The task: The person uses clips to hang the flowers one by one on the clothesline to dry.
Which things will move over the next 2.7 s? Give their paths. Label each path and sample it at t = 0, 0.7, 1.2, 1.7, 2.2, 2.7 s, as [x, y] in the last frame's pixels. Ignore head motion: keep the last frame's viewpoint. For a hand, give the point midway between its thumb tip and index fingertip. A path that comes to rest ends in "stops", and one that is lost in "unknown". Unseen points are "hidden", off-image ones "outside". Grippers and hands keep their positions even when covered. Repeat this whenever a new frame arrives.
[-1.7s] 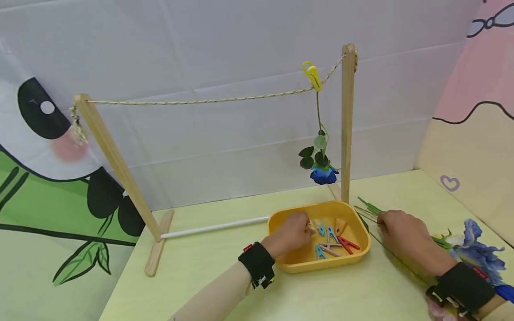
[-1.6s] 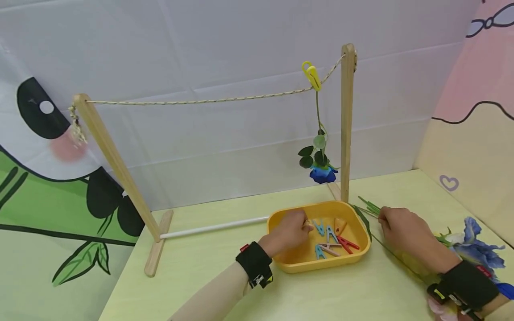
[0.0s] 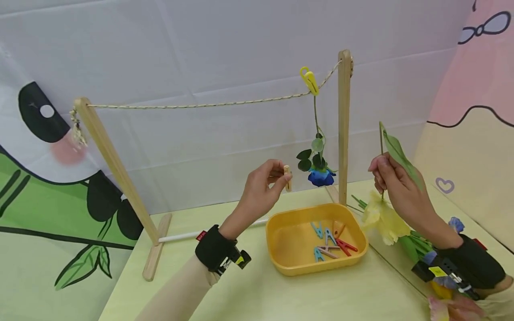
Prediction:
peach clothespin: [288, 178] [280, 129] [281, 90] [285, 75] [289, 80] [291, 85]
yellow flower with long leaf: [384, 210] [328, 199] [304, 190] [298, 182] [300, 180] [302, 179]
left hand: [282, 174] [274, 124] [274, 84] [277, 68] [281, 73] [283, 77]
right hand: [367, 168] [310, 157] [289, 143] [283, 132] stops

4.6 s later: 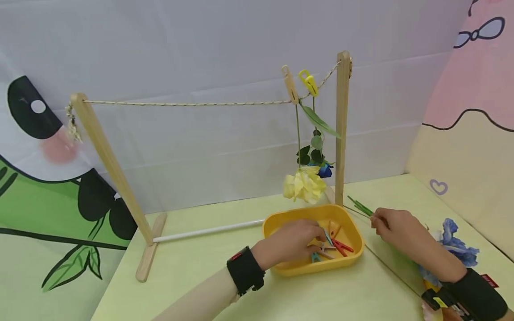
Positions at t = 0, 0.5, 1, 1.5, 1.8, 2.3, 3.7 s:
pale pink clothespin: [326, 252] [329, 251] [331, 250] [334, 250] [332, 238] [325, 225] [268, 115]
pink flower with thin stem: [434, 312] [434, 312] [422, 306] [423, 307] [430, 304] [409, 295] [302, 225]
left hand: [315, 246] [328, 253] [325, 254] [324, 249] [324, 237] [320, 225] [258, 106]
right hand: [362, 224] [364, 256] [368, 255] [367, 241] [366, 234] [349, 217] [275, 149]

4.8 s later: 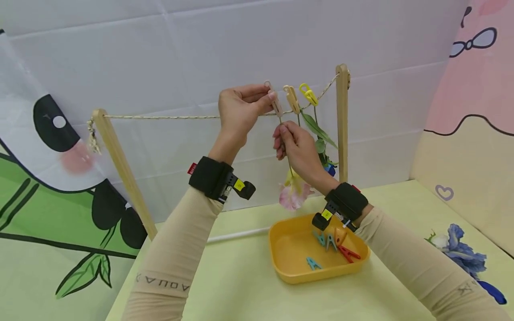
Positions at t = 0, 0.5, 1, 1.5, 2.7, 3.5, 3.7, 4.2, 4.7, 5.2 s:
turquoise clothespin: [313, 264] [313, 264] [313, 264] [313, 264] [313, 264] [315, 262] [315, 263] [314, 262] [310, 251] [313, 255]
blue-violet iris flower: [463, 251] [463, 251] [463, 251] [463, 251] [463, 251] [463, 251] [461, 245] [471, 250] [477, 250] [463, 253]
left hand: [265, 91] [267, 96] [266, 98] [252, 124] [298, 253] [316, 267] [317, 269] [313, 267] [310, 254] [311, 257]
right hand: [270, 134] [270, 134] [276, 137] [317, 150] [362, 193] [358, 223] [359, 224] [366, 223] [362, 216] [343, 222]

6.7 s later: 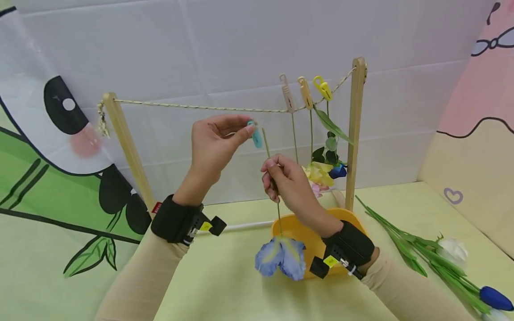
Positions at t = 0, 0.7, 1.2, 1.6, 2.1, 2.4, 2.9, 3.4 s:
turquoise clothespin: [255, 135] [258, 101] [267, 104] stops
blue-violet iris flower: [280, 250] [278, 207] [283, 204] [284, 204] [280, 201] stops
left hand: [245, 126] [248, 90] [257, 93] [259, 96] [260, 97] [265, 118] [282, 208] [305, 235]
right hand: [259, 168] [259, 144] [264, 142] [263, 142] [269, 143] [281, 147] [342, 166] [368, 194]

